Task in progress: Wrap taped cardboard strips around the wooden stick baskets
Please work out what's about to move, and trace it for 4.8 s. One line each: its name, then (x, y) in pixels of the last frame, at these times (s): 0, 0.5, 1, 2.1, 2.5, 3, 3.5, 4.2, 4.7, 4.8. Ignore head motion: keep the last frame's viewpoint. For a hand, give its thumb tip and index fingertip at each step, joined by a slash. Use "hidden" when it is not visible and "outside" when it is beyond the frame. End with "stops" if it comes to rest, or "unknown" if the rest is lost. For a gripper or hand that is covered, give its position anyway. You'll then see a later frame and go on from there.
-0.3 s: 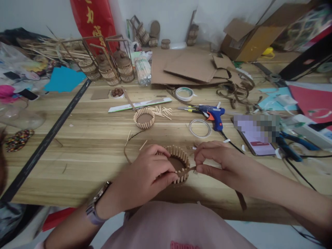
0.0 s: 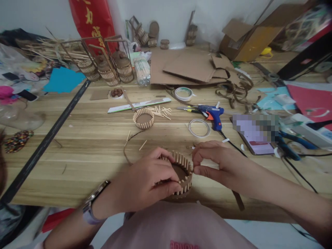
round wooden stick basket: (177, 174) (180, 178) (182, 176) (182, 176) (182, 172) (177, 165) (179, 169) (175, 170) (166, 145) (165, 147)
brown taped cardboard strip: (192, 173) (197, 175) (189, 182) (197, 179) (191, 177) (201, 172) (195, 174) (188, 174) (183, 164) (182, 162)
left hand: (180, 187)/(176, 195) (178, 191)/(175, 195) (188, 189)/(184, 192) (182, 196)/(176, 198) (188, 187)/(186, 182) (177, 181)/(172, 186) (178, 189)/(174, 191) (181, 188)/(174, 192) (161, 154)/(162, 157) (164, 157)/(164, 156)
right hand: (190, 165)/(197, 171) (192, 178)/(193, 184) (191, 179)/(188, 189) (199, 172)/(193, 176) (197, 174)/(195, 184) (202, 168)/(200, 167) (200, 166)/(194, 168) (198, 163)/(189, 174) (180, 149)/(180, 153) (178, 149)/(177, 151)

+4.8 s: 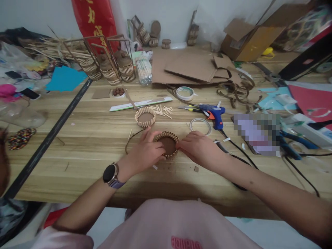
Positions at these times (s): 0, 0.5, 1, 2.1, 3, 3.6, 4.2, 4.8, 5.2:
round wooden stick basket: (166, 145) (168, 143) (168, 142) (168, 142) (168, 142) (169, 141) (170, 132) (172, 134) (172, 135)
brown taped cardboard strip: (184, 160) (180, 152) (178, 154) hidden hidden hidden hidden hidden hidden
left hand: (165, 156)/(165, 155) (173, 154)/(170, 156) (172, 152)/(169, 155) (173, 154)/(170, 157) (173, 155)/(171, 156) (174, 152)/(172, 155) (171, 135)/(170, 141) (177, 136)/(176, 144) (174, 134)/(173, 143)
right hand: (180, 147)/(178, 150) (184, 151)/(182, 154) (184, 157)/(180, 155) (181, 151)/(181, 148) (181, 143)/(179, 146) (176, 149)/(175, 151) (190, 135)/(188, 130) (181, 142)/(184, 150) (179, 147)/(180, 149)

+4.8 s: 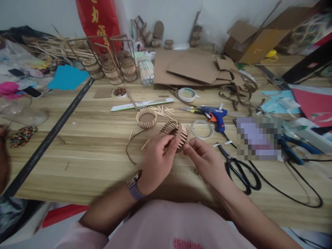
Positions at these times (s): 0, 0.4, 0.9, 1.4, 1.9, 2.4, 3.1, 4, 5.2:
round wooden stick basket: (174, 136) (173, 137) (172, 140) (171, 142) (174, 144) (171, 136) (180, 133) (180, 129) (180, 129)
left hand: (178, 138)/(177, 146) (175, 136)/(175, 145) (175, 139)/(174, 151) (172, 141)/(170, 154) (173, 142)/(172, 155) (173, 141)/(172, 149) (182, 145)/(180, 147) (179, 144)/(180, 137) (157, 172)/(158, 161)
right hand: (183, 144)/(185, 152) (180, 149)/(181, 151) (180, 149)/(186, 152) (178, 148)/(184, 156) (184, 144)/(184, 157) (180, 147)/(182, 156) (197, 133)/(196, 136) (242, 92)/(245, 88) (196, 172)/(191, 173)

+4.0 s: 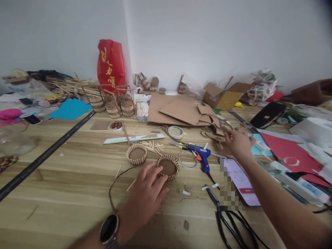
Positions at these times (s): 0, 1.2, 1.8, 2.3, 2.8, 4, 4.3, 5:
long narrow cardboard strip: hidden (171, 217) (219, 195) (174, 226) (167, 211) (186, 213) (186, 214) (165, 220)
thin roll of double-sided tape: (188, 159) (188, 159) (188, 159) (188, 159) (188, 159) (188, 159) (182, 160) (166, 214)
left hand: (166, 186)/(167, 178) (140, 225)/(143, 207) (176, 245)/(173, 206) (154, 222)/(161, 219) (139, 212)/(146, 214) (144, 227)/(156, 214) (145, 230)/(156, 214) (154, 223)/(158, 212)
right hand: (220, 135)/(222, 132) (184, 226)/(180, 227) (222, 202)/(226, 207) (187, 220)/(187, 233) (190, 210)/(189, 216) (192, 175)/(194, 178) (184, 163)/(185, 167) (177, 228)/(174, 235)

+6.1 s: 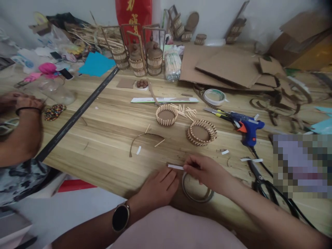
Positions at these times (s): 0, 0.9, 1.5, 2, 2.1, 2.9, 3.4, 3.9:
thin roll of double-sided tape: (198, 187) (195, 189) (195, 189) (195, 189) (195, 188) (196, 190) (197, 194) hidden
left hand: (175, 185)/(177, 178) (173, 185)/(177, 176) (173, 185)/(177, 177) (173, 184)/(177, 178) (172, 183)/(175, 178) (175, 165)/(172, 170) (175, 171)/(171, 175) (181, 172)/(177, 177)
right hand: (186, 165)/(188, 172) (184, 165)/(183, 170) (185, 165)/(184, 170) (184, 165)/(184, 170) (184, 165)/(184, 170) (184, 166)/(185, 174) (185, 173)/(185, 178) (197, 180)/(191, 187)

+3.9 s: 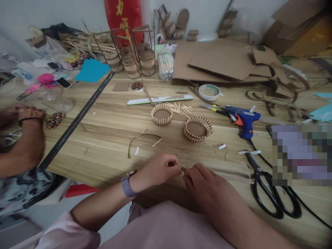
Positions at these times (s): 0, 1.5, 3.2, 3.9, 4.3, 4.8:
long narrow cardboard strip: (185, 169) (181, 171) (190, 173) (191, 172) (193, 173) (193, 170)
thin roll of double-sided tape: hidden (207, 193) hidden (222, 200) (221, 199) (222, 201)
left hand: (178, 169)/(175, 174) (164, 171)/(169, 177) (181, 182)/(179, 182) (181, 181)/(179, 182) (183, 181)/(187, 175) (189, 173)/(188, 177)
right hand: (195, 176)/(189, 183) (192, 170)/(193, 179) unknown

